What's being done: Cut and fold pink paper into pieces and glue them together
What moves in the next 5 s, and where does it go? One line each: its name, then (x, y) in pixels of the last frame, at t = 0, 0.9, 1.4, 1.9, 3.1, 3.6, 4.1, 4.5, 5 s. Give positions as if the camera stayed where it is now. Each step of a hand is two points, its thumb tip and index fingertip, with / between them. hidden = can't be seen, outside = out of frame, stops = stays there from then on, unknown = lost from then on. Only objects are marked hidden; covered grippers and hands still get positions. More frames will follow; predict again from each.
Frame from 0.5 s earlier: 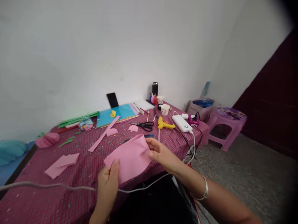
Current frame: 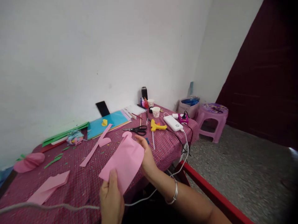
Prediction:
blue and black utility knife: (148, 141) (148, 141) (148, 141) (125, 147) (125, 192) (131, 199) (137, 204) (141, 209) (141, 203)
pink paper sheet: (123, 163) (112, 198) (116, 209) (107, 205) hidden (90, 199) (92, 203) (94, 207) (100, 203)
right hand: (132, 146)/(135, 137) (124, 199)/(126, 176) (126, 190)/(134, 181) (134, 150)/(130, 145) (134, 187)/(124, 196) (140, 216)/(126, 213) outside/(128, 223) outside outside

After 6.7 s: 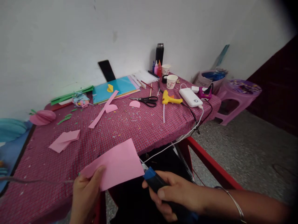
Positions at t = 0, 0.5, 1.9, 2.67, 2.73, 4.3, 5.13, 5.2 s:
blue and black utility knife: (160, 187) (163, 185) (162, 182) (151, 125) stops
pink paper sheet: (115, 165) (122, 167) (120, 170) (128, 133) (123, 129) (113, 139) (127, 139) (125, 146)
rectangular pink paper piece: hidden hidden hidden hidden hidden (116, 110) (117, 120) (117, 120)
left hand: (106, 167)/(105, 165) (111, 167)/(113, 166) (108, 168)/(109, 167) (111, 137)/(116, 134) (108, 132)/(113, 128) (107, 125)/(114, 122) (101, 137)/(107, 133) (103, 138)/(116, 137)
right hand: (156, 198)/(143, 186) (159, 197)/(154, 190) (165, 197)/(154, 185) (150, 112)/(144, 111) (152, 108)/(145, 107) (124, 141)/(115, 143) (140, 145)/(129, 146) (138, 149)/(126, 151)

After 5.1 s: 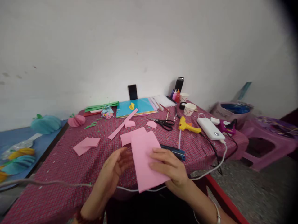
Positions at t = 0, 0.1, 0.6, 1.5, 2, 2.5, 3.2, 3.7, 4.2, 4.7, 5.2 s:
black scissors: (164, 123) (164, 123) (164, 123) (164, 123) (164, 123) (164, 123) (164, 123) (162, 123) (164, 125) (162, 138) (156, 166)
pink paper sheet: (148, 160) (145, 166) (142, 183) (146, 174) (146, 174) (148, 174) (150, 171) (142, 144) (135, 140) (121, 141) (129, 144)
left hand: (122, 150)/(127, 148) (125, 152)/(134, 154) (141, 165)/(142, 164) (142, 180)/(144, 170) (147, 174)/(154, 165) (144, 172)/(146, 167) (145, 169)/(146, 170) (141, 141)/(140, 140) (131, 139)/(132, 132) (117, 141)/(117, 134) (124, 142)/(124, 137)
right hand: (159, 170)/(151, 167) (157, 174)/(147, 173) (154, 190)/(144, 193) (153, 174)/(153, 175) (154, 175)/(150, 175) (156, 170)/(158, 175) (160, 164)/(166, 168) (167, 129)/(163, 126) (165, 127)/(165, 123) unknown

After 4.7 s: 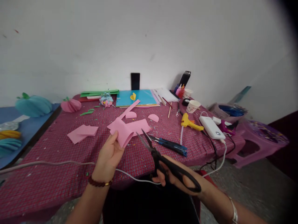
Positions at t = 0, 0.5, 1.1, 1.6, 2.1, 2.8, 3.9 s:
black scissors: (164, 132) (161, 161) (164, 161) (159, 164) (169, 161) (172, 150) (179, 128)
pink paper sheet: (121, 132) (130, 136) (134, 138) (133, 137) (144, 145) (142, 144) (128, 151)
left hand: (117, 132)/(117, 124) (125, 134)/(125, 127) (132, 134)/(131, 131) (129, 134)/(128, 130) (143, 141)/(141, 137) (140, 140)/(139, 137) (126, 149)/(125, 147)

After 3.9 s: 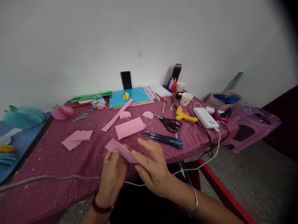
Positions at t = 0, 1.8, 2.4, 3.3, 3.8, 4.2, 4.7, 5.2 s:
pink paper sheet: (121, 151) (126, 155) (132, 155) (136, 153) (144, 142) (137, 149) (145, 152) (140, 159)
small pink paper square: hidden hidden hidden (133, 169) (130, 151) stops
left hand: (119, 150)/(119, 148) (122, 161)/(122, 158) (123, 162)/(130, 157) (124, 147)/(123, 139) (124, 150)/(117, 136) (134, 157)/(130, 147) (137, 159)/(141, 157) (133, 150)/(138, 161)
right hand: (139, 164)/(132, 153) (151, 161)/(147, 149) (151, 156)/(141, 150) (141, 150)/(142, 156) (149, 143)/(148, 148) (145, 153)/(145, 156) (149, 150)/(152, 150) (144, 147)/(149, 154)

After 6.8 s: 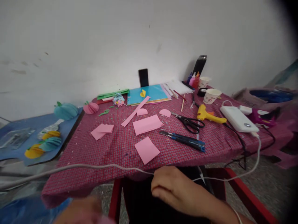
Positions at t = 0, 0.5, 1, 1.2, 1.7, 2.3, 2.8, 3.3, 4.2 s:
pink paper sheet: (127, 145) (106, 130) stops
small pink paper square: (147, 150) (144, 149) (145, 140) (143, 151) (153, 150) (157, 146) (162, 158) (163, 151) (166, 150)
right hand: (150, 195)/(154, 199) (157, 155)/(149, 151) (157, 144)/(151, 143) (156, 154)/(150, 154) (157, 154)/(152, 144) (161, 150)/(158, 140) (162, 152)/(161, 154) (161, 146)/(162, 151) (162, 154)/(168, 161)

